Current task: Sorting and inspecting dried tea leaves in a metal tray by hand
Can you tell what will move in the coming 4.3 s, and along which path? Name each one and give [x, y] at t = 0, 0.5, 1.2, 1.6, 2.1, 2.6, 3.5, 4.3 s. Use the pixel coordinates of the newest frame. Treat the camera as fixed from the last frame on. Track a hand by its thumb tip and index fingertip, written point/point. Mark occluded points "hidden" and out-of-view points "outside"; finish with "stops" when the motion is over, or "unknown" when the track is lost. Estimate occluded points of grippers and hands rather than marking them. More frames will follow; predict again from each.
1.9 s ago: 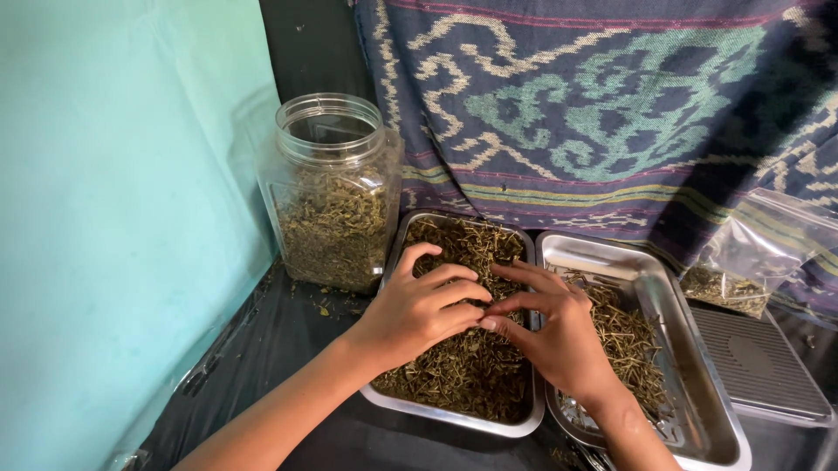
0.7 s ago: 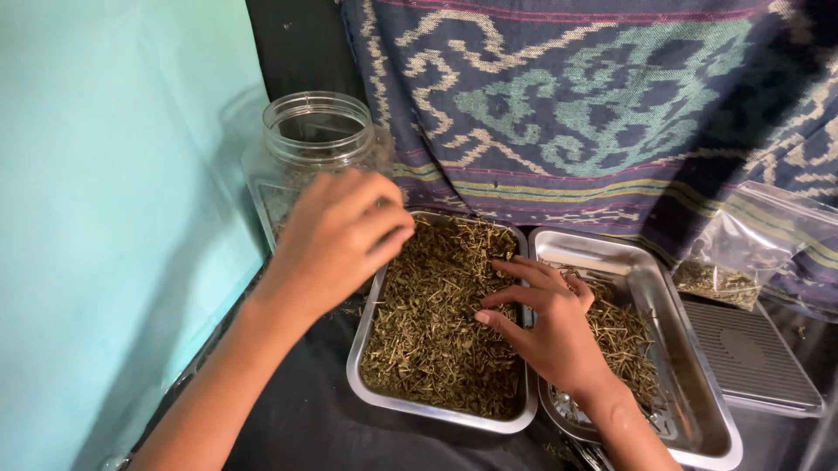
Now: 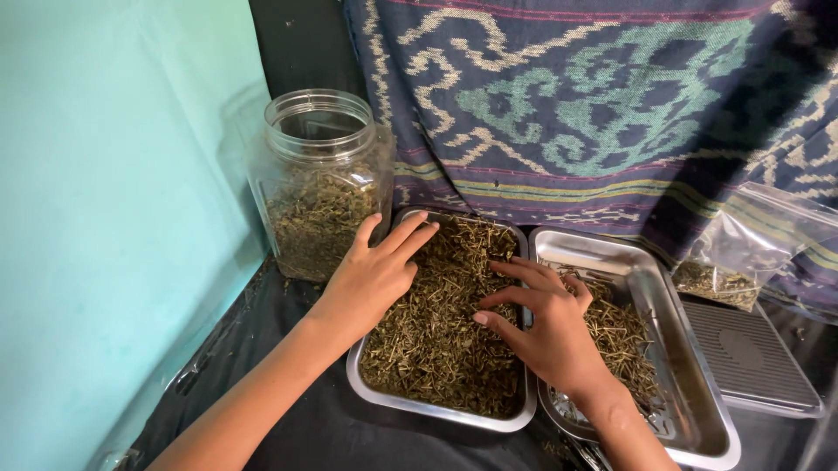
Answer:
dried tea leaf: hidden [396, 192] [331, 130] hidden hidden hidden hidden hidden
thin tea stem: hidden hidden hidden hidden hidden hidden [506, 282] [552, 282]
left hand: [381, 283]/[398, 283] [386, 180]/[383, 180] [319, 120]/[317, 132] [313, 118]/[315, 129] [437, 282]/[436, 272] [424, 289]/[421, 282] [445, 280]/[443, 280] [438, 273]/[435, 272]
right hand: [478, 319]/[482, 311] [477, 321]/[481, 311] [476, 323]/[480, 312] [477, 324]/[480, 312] [483, 318]/[485, 306] [481, 318]/[481, 306] [518, 293]/[519, 282] [561, 291]/[559, 286]

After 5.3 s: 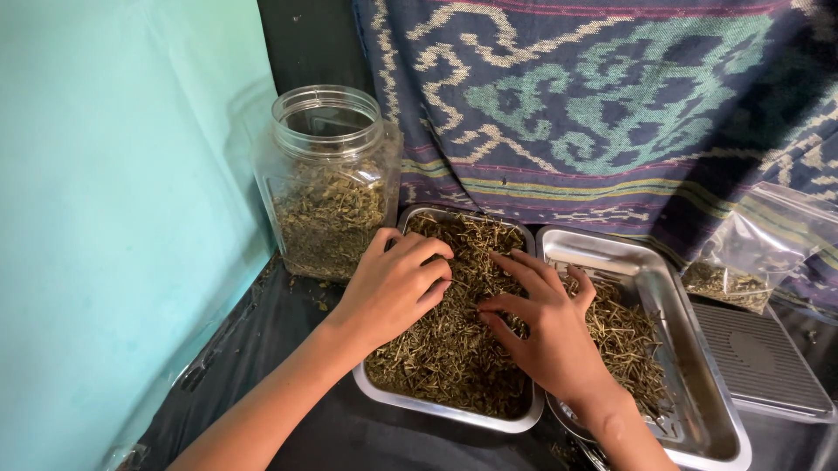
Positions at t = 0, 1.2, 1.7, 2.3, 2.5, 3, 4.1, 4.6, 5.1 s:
thin tea stem: hidden hidden hidden [478, 305] [477, 304] [481, 302] [536, 291] hidden hidden
left hand: [449, 277]/[444, 279] [448, 277]/[445, 281] [450, 280]/[445, 281] [472, 308]/[470, 303] [470, 307]/[466, 302] [468, 303]/[468, 296] [449, 297]/[447, 297] [456, 299]/[455, 295] [458, 317]/[471, 294]
right hand: [486, 323]/[479, 313] [492, 325]/[493, 310] [493, 320]/[490, 317] [487, 314]/[484, 306] [489, 313]/[484, 306] [493, 311]/[489, 302] [540, 298]/[544, 295] [488, 317]/[482, 301] [490, 317]/[486, 303]

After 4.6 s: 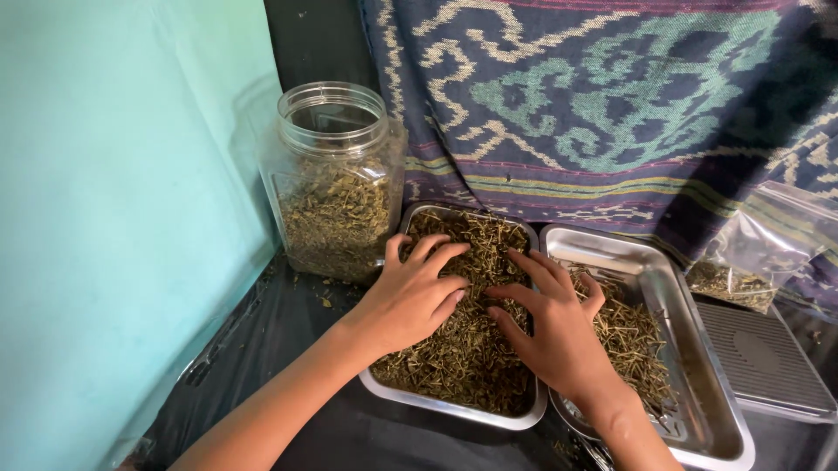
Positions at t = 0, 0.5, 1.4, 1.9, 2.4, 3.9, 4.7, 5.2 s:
dried tea leaf: hidden hidden [375, 155] [329, 113] hidden hidden hidden hidden
thin tea stem: hidden hidden hidden hidden hidden [467, 311] [573, 264] hidden
left hand: [460, 296]/[459, 292] [462, 314]/[475, 292] [373, 162]/[369, 158] [317, 112]/[325, 121] [446, 275]/[449, 264] [460, 318]/[452, 312] [452, 282]/[445, 282] [450, 284]/[445, 283]
right hand: [491, 315]/[486, 298] [493, 314]/[489, 301] [497, 316]/[491, 300] [497, 316]/[492, 304] [497, 316]/[491, 304] [480, 324]/[477, 316] [587, 275]/[589, 271] [563, 292]/[557, 283]

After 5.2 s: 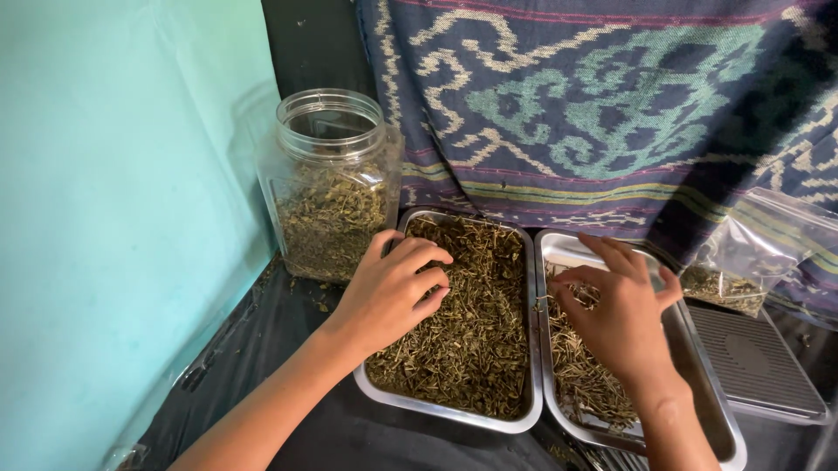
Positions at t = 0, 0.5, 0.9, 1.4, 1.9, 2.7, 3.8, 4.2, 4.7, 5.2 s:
dried tea leaf: hidden hidden hidden hidden hidden hidden [490, 317] [486, 315] [485, 308] [455, 248]
left hand: [446, 287]/[441, 286] [448, 291]/[446, 290] [449, 292]/[444, 292] [451, 290]/[447, 290] [449, 290]/[446, 290] [451, 292]/[448, 290] [483, 323]/[486, 297] [484, 323]/[480, 307] [483, 307]/[482, 296] [455, 255]/[446, 244]
right hand: [557, 295]/[552, 286] [490, 327]/[488, 321] [495, 316]/[492, 310] [581, 289]/[577, 287] [516, 324]/[512, 314] [495, 377]/[496, 365] [489, 315]/[487, 318] [490, 315]/[484, 314] [490, 322]/[478, 309] [489, 326]/[496, 326]

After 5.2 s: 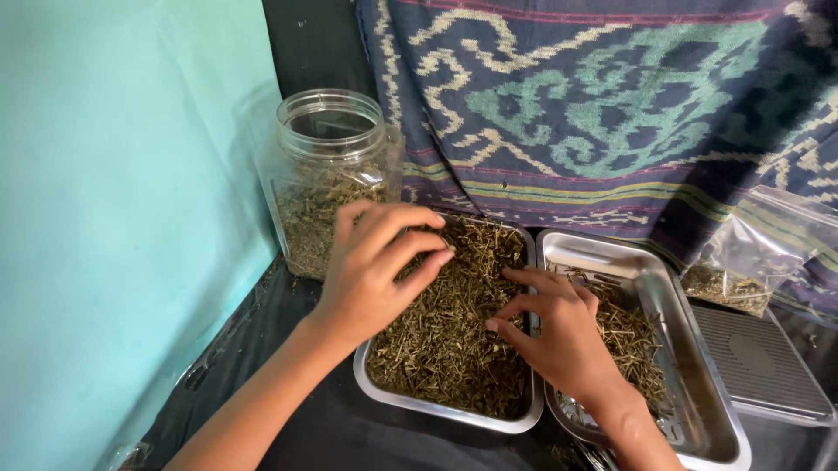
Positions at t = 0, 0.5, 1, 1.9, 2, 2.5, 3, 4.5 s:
dried tea leaf: [453, 247] [330, 111] hidden hidden hidden hidden hidden hidden
dried tea leaf: hidden hidden hidden [439, 234] [395, 149] [319, 103] hidden hidden
left hand: [454, 254]/[444, 244] [327, 110]/[327, 129] [386, 187]/[388, 187] [434, 242]/[430, 230] [391, 145]/[384, 151] [312, 108]/[313, 107] [447, 274]/[455, 258] [476, 307]/[471, 302]
right hand: [489, 326]/[496, 325] [492, 325]/[495, 325] [495, 330]/[498, 330] [492, 324]/[497, 327] [491, 325]/[497, 329] [492, 324]/[493, 325] [493, 325]/[495, 327] [490, 316]/[488, 310]

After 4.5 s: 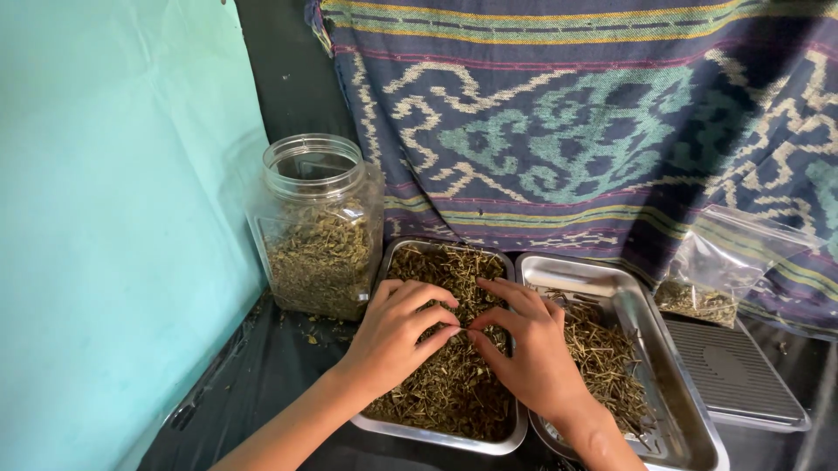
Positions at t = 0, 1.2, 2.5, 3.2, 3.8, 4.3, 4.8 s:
thin tea stem: [465, 328] [566, 311] hidden hidden hidden hidden hidden
thin tea stem: hidden hidden hidden [476, 316] [556, 308] hidden hidden
left hand: [458, 329]/[453, 324] [429, 304]/[430, 300] [443, 299]/[439, 294] [472, 319]/[468, 313] [435, 309]/[439, 306] [420, 314]/[421, 323] [377, 338]/[384, 344]
right hand: [472, 337]/[470, 331] [570, 318]/[570, 316] [517, 321]/[520, 323] [482, 329]/[480, 316] [547, 312]/[569, 322] [494, 337]/[495, 335] [497, 334]/[496, 331]

